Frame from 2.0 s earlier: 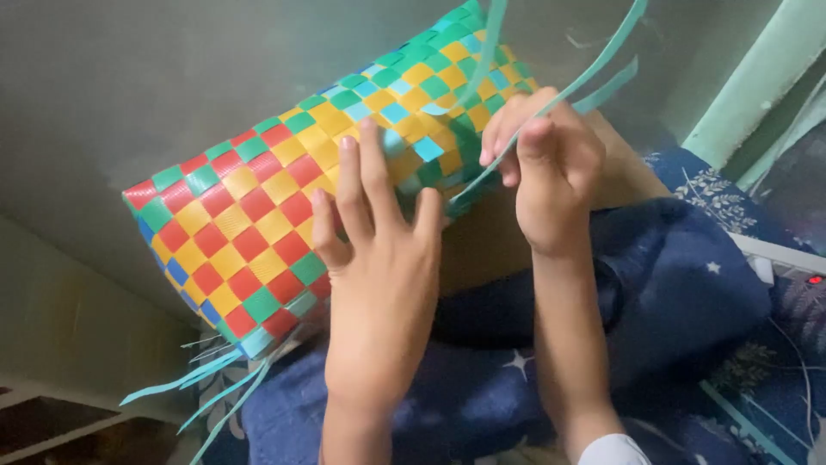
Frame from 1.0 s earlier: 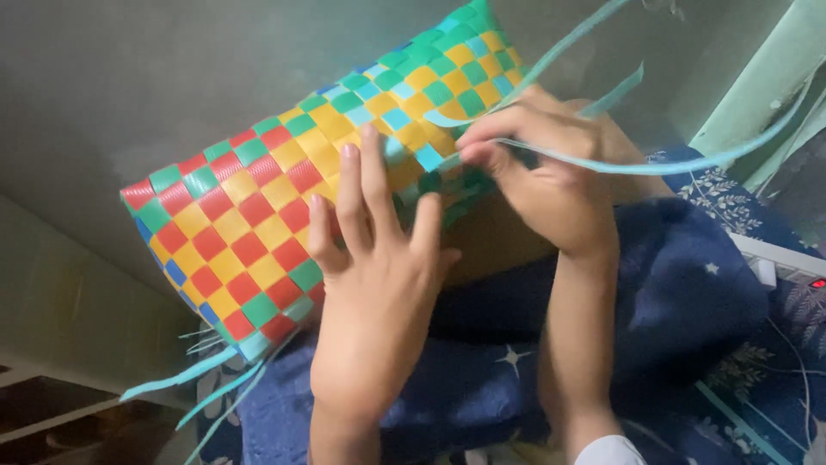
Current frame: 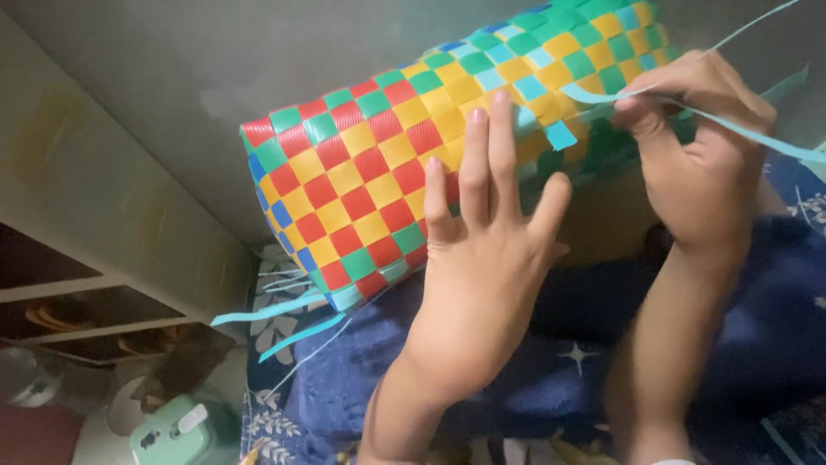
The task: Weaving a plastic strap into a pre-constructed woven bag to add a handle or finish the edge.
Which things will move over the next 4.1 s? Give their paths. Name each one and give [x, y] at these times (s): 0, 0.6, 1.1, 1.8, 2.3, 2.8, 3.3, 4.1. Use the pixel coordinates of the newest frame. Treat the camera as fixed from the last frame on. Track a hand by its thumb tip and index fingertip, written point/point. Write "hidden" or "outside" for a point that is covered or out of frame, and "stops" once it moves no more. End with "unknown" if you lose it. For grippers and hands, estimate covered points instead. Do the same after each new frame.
long light blue plastic strap: [800, 152] [637, 85] [724, 68] outside outside outside outside outside
left hand: [554, 243]/[543, 200] [527, 183]/[531, 198] [517, 194]/[535, 182] [555, 238]/[534, 193] [552, 238]/[530, 192] [553, 241]/[525, 197] [547, 221]/[528, 196] [555, 232]/[527, 198]
right hand: [618, 90]/[629, 100] [635, 87]/[640, 86] [658, 110]/[636, 109] [617, 86]/[618, 92] [622, 97]/[619, 95] [614, 103]/[609, 109] [632, 89]/[614, 98] [623, 72]/[610, 90]

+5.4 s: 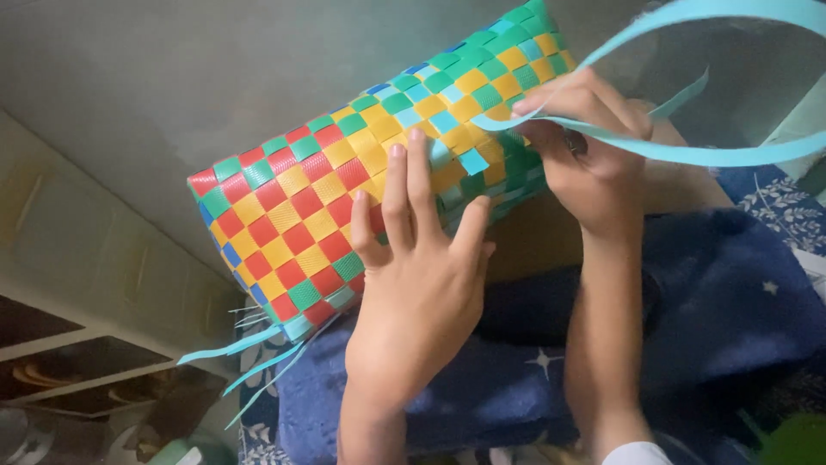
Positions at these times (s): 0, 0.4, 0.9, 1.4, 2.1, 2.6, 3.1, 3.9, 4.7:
multicolored woven plastic bag: [381, 168] [379, 173] [378, 169] [376, 166] [401, 170] [396, 170] [395, 166] [401, 162] [392, 166]
long light blue plastic strap: [807, 15] outside [803, 30] [631, 20] [645, 171] [722, 64] [692, 67] [662, 62] [716, 7]
left hand: [478, 236]/[469, 226] [490, 245]/[470, 224] [523, 251]/[469, 213] [523, 243]/[466, 209] [533, 244]/[480, 210] [517, 241]/[475, 212] [519, 243]/[478, 208] [520, 240]/[471, 221] [500, 212]/[475, 169]
right hand: [514, 114]/[519, 111] [518, 121]/[538, 116] [516, 117]/[517, 123] [488, 104]/[495, 113] [505, 112]/[515, 124] [525, 104]/[519, 107] [538, 105]/[528, 98] [510, 102]/[510, 115] [522, 186]/[527, 156]

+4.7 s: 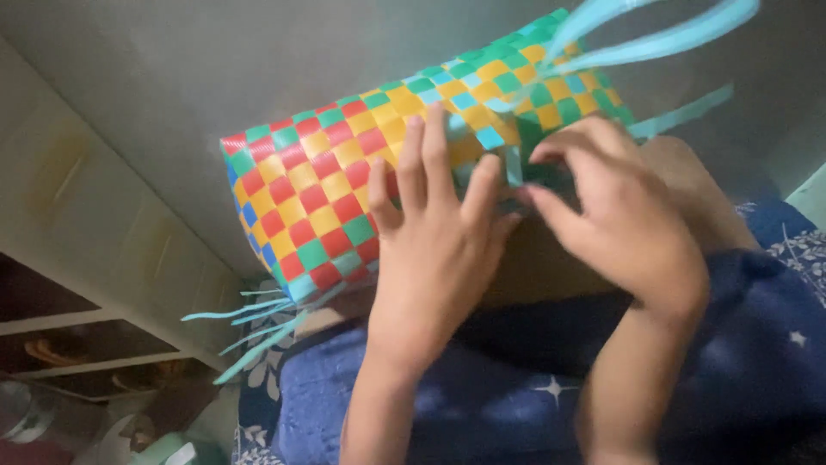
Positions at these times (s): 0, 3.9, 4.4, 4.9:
multicolored woven plastic bag: [407, 158] [419, 143] [437, 143] [438, 142]
long light blue plastic strap: [729, 15] [565, 324] [566, 307] [568, 317]
left hand: [510, 212]/[486, 164] [494, 179]/[459, 179] [493, 191]/[461, 180] [506, 190]/[465, 181]
right hand: [534, 190]/[540, 159] [586, 336]/[574, 311] [549, 380]/[469, 276] [623, 295]/[572, 263]

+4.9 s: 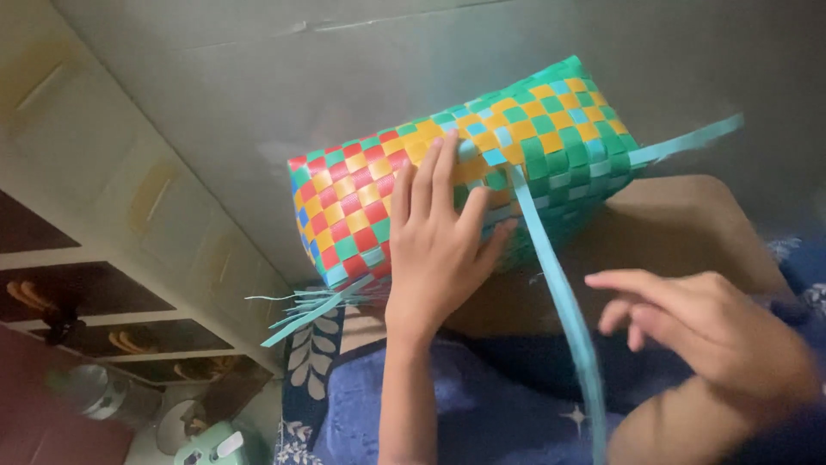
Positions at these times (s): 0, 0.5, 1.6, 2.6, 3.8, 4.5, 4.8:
multicolored woven plastic bag: [454, 172] [461, 174] [455, 180] [427, 128] [426, 186] [414, 149] [412, 158]
long light blue plastic strap: [577, 336] [586, 359] [656, 164] [599, 117] [657, 160] [625, 144] [634, 108]
left hand: [510, 212]/[476, 204] [509, 211]/[474, 206] [540, 297]/[501, 279] [537, 230]/[538, 205] [547, 264]/[536, 272] [511, 198]/[523, 190] [524, 216]/[526, 209]
right hand: [627, 314]/[583, 286] [540, 310]/[546, 314] [639, 206]/[672, 144] [591, 162]/[603, 97] [585, 235]/[677, 119] [569, 232]/[546, 215] [561, 216]/[535, 203]

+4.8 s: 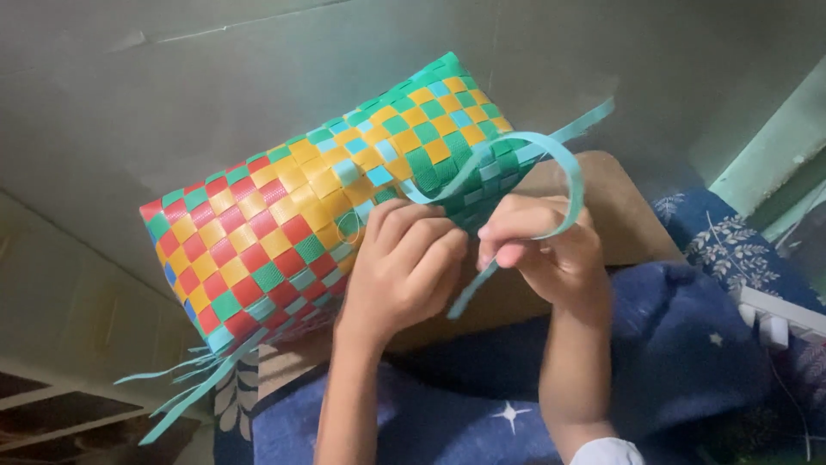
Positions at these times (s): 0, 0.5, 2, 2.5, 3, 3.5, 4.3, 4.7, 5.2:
multicolored woven plastic bag: [338, 204] [340, 199] [355, 190] [350, 193] [354, 193] [356, 195] [378, 182] [381, 179] [387, 174]
long light blue plastic strap: [552, 146] [529, 122] [517, 229] [595, 199] [593, 120] [548, 126] [595, 310] [555, 312] [563, 313]
left hand: [464, 248]/[465, 240] [467, 257]/[462, 254] [431, 223]/[418, 226] [430, 226]/[421, 234] [446, 228]/[423, 234] [446, 240]/[435, 233] [448, 246]/[445, 237] [448, 237]/[441, 233] [453, 230]/[441, 230]
right hand: [500, 259]/[472, 240] [462, 256]/[443, 222] [477, 200]/[479, 182] [531, 190]/[514, 195] [504, 239]/[488, 230] [449, 232]/[446, 229] [408, 214]/[412, 234] [436, 221]/[442, 235] [502, 217]/[504, 219]

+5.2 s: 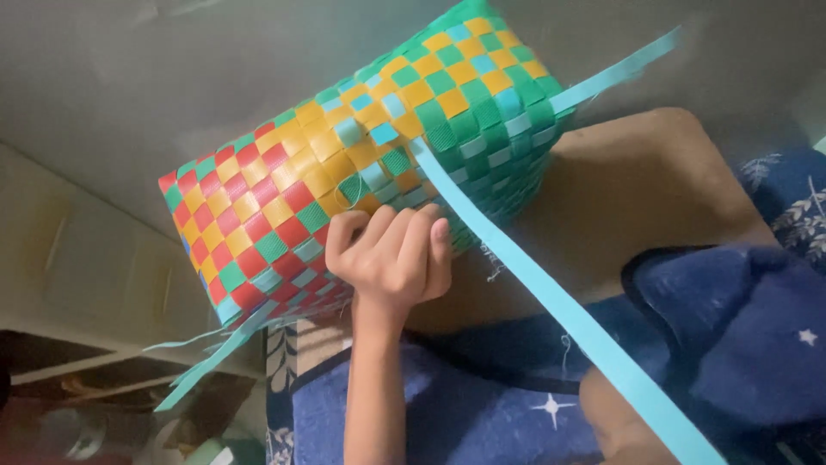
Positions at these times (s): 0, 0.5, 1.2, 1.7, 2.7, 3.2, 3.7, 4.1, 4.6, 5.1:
multicolored woven plastic bag: [365, 161] [357, 165] [359, 169] [351, 168] [359, 175] [362, 179] [358, 177] [354, 175] [356, 177] [352, 182]
long light blue plastic strap: [581, 325] [741, 120] [607, 223] [560, 298] [575, 336] [563, 350] [599, 322] [619, 300] [594, 323] [618, 312]
left hand: [440, 227]/[436, 223] [438, 222]/[431, 223] [443, 228]/[432, 231] [433, 200]/[411, 179] [419, 223]/[300, 160] stops
right hand: [507, 207]/[514, 209] [549, 239]/[540, 219] [449, 162]/[450, 169] [456, 159]/[436, 154] [441, 165]/[441, 159] [442, 189]/[435, 170] [450, 149]/[446, 159] [447, 156]/[443, 158] [441, 152]/[440, 154] [448, 154]/[450, 152]

